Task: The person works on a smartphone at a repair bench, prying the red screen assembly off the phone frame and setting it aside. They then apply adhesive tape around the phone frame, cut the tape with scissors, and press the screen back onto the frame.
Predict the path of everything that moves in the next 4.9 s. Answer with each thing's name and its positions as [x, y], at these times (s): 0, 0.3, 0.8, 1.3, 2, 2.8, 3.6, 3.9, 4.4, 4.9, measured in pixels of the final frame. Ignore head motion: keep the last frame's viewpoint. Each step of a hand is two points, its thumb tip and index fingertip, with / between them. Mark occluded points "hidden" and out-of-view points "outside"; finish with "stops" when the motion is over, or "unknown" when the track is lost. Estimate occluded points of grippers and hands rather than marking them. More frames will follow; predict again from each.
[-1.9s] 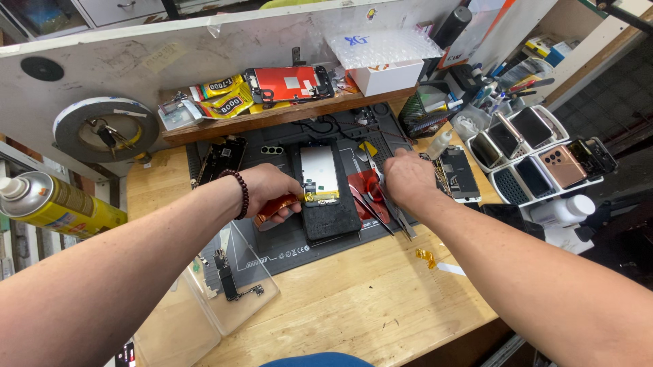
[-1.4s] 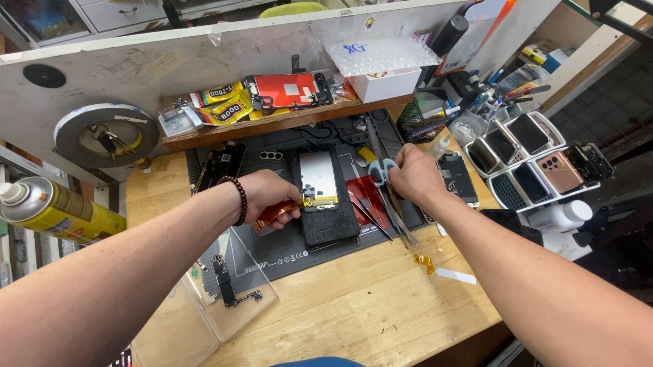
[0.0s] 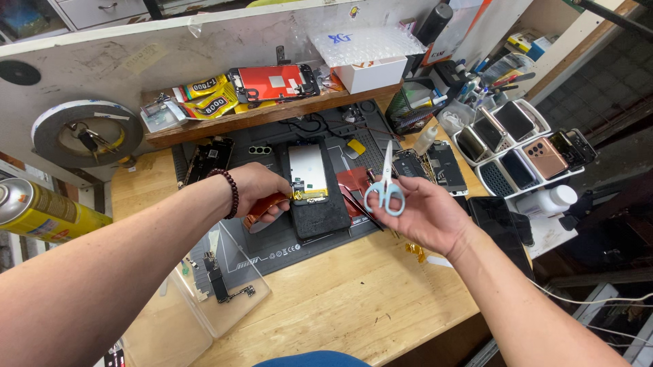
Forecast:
light blue-handled scissors: [387, 183] [349, 205] [331, 239] [313, 228] [303, 224] [307, 228] [302, 223] stops
roll of amber adhesive tape: [265, 212] [265, 213] [267, 214] [268, 213] [263, 214] [268, 223] [261, 223] stops
left hand: [290, 188]/[288, 199] [290, 188]/[289, 195] [290, 188]/[289, 195] [290, 187]/[289, 191] [287, 186]/[285, 193] [289, 197]/[283, 202] [286, 194]/[283, 201] [286, 198]/[282, 203] stops
right hand: [400, 181]/[381, 183] [372, 206]/[346, 207] [341, 230]/[314, 246] [322, 219]/[294, 236] [309, 212]/[282, 226] [313, 219]/[292, 240] [304, 209]/[292, 235] [297, 208]/[289, 231] [295, 212]/[290, 232] [294, 206]/[292, 229]

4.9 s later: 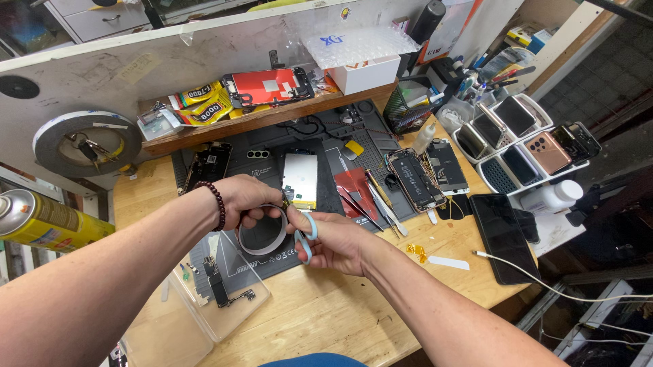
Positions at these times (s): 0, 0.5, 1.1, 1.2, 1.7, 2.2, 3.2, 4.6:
light blue-handled scissors: [296, 222] [299, 222] [370, 177] [370, 173] [340, 158] [362, 172] stops
roll of amber adhesive tape: [261, 230] [259, 232] [219, 223] [190, 222] [143, 208] [140, 219] stops
left hand: [283, 202]/[279, 206] [277, 204]/[274, 208] [227, 187]/[231, 184] [192, 184]/[197, 181] [157, 211]/[154, 192] [292, 208]/[283, 199] [284, 200]/[289, 202] [284, 200]/[285, 202]
right hand: [291, 208]/[290, 232] [287, 223]/[297, 233] [353, 176]/[379, 175] [357, 178]/[386, 171] [337, 174]/[347, 176] [316, 197]/[318, 199] [303, 203]/[327, 200] [290, 198]/[329, 186]

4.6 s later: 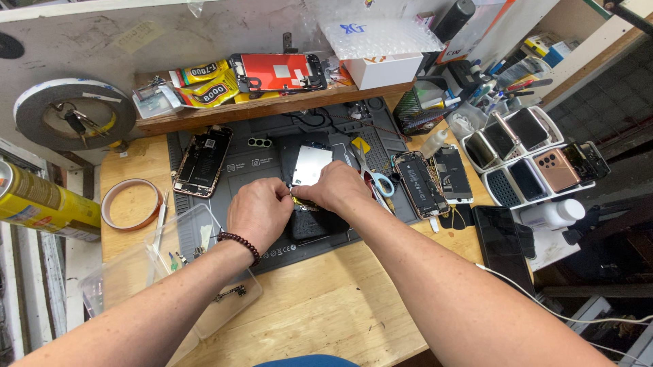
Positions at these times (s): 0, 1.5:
left hand: [286, 197]/[286, 198] [291, 185]/[286, 176]
right hand: [292, 195]/[332, 185] [446, 175]/[439, 152]

